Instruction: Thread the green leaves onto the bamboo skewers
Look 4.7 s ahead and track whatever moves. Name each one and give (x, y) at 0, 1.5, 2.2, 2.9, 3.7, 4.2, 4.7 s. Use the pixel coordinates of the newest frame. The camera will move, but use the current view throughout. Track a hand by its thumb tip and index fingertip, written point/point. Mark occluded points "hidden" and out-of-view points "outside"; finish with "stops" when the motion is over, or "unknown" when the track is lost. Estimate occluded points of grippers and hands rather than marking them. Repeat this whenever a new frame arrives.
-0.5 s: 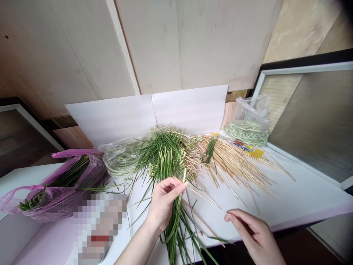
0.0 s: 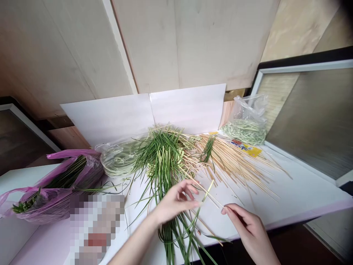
long green chive leaf: hidden (157, 185) (165, 207) (169, 205) stops
left hand: (200, 207)/(199, 185) (174, 144)/(172, 145) (183, 165)/(182, 166) (185, 167)/(181, 167) (182, 167)/(180, 163) stops

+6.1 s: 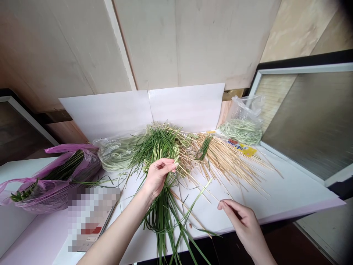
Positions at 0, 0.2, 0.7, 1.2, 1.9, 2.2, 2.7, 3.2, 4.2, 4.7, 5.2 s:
left hand: (177, 165)/(173, 161) (177, 166)/(174, 161) (178, 166)/(175, 164) (175, 164)/(176, 162) (175, 165)/(176, 163) (179, 169)/(179, 166) (175, 166)/(175, 163) (176, 166)/(176, 163) (177, 166)/(177, 164) stops

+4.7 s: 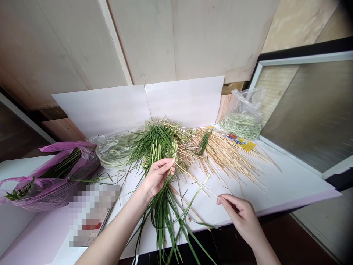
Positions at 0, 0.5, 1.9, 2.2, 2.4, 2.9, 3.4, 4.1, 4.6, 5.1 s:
long green chive leaf: (160, 194) (158, 194) (175, 214) (174, 217) (174, 218) (176, 217) (177, 217) (177, 220) stops
left hand: (175, 162)/(175, 161) (175, 162)/(175, 162) (205, 186)/(202, 182) (173, 159)/(173, 159) (162, 154)/(158, 152) (174, 158)/(175, 155) (173, 156)/(174, 152) (172, 156)/(173, 158) stops
right hand: (221, 198)/(219, 206) (219, 198)/(218, 207) (215, 195)/(212, 202) (217, 192)/(214, 199) (217, 193)/(213, 199) (218, 196)/(215, 204) (220, 197)/(216, 205) (220, 198)/(216, 207) stops

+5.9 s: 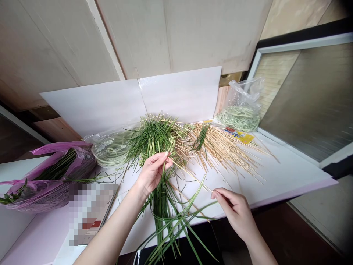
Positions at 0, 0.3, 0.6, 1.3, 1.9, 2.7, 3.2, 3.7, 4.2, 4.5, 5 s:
long green chive leaf: (159, 193) (157, 193) (154, 198) (154, 197) (168, 208) (163, 190) stops
left hand: (168, 155)/(169, 154) (169, 156)/(170, 156) (170, 157)/(171, 157) (171, 161)/(169, 156) (197, 179)/(194, 178) (160, 146)/(155, 157) (167, 150)/(178, 165) (182, 173)/(175, 174) (173, 158)/(178, 174) (179, 163)/(172, 170) (163, 151)/(158, 152)
right hand: (215, 192)/(214, 202) (216, 192)/(214, 202) (214, 193)/(213, 203) (213, 191)/(213, 202) (212, 191)/(210, 199) (216, 187)/(213, 193) stops

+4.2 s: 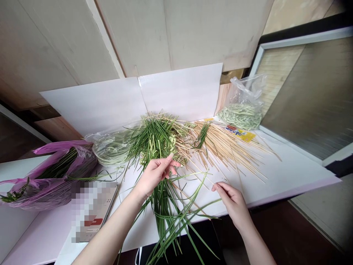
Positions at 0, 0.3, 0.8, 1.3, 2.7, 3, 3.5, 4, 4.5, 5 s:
long green chive leaf: hidden hidden (160, 186) (169, 181) (168, 185) (167, 185) (167, 185) (162, 185) stops
left hand: (174, 157)/(178, 172) (179, 161)/(172, 169) (164, 150)/(158, 150) (171, 145)/(172, 145) (176, 151)/(175, 149) (176, 151)/(175, 149) (177, 152)/(174, 150) stops

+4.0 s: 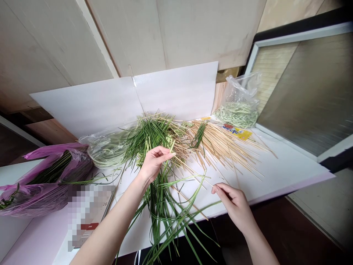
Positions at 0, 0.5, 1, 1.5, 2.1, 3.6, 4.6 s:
bamboo skewer: (194, 174) (194, 175) (194, 175) (194, 176) (194, 176) (193, 175) (200, 169)
long green chive leaf: (161, 187) (160, 188) (160, 188) (160, 188) (160, 188) (159, 192) (170, 197)
long green chive leaf: (159, 187) (158, 188) (159, 188) (159, 188) (159, 188) (158, 194) (167, 200)
left hand: (174, 155)/(170, 153) (175, 157)/(171, 152) (173, 155)/(169, 152) (173, 155)/(169, 153) (174, 157)/(169, 155) (179, 161)/(175, 162) (158, 147)/(155, 147)

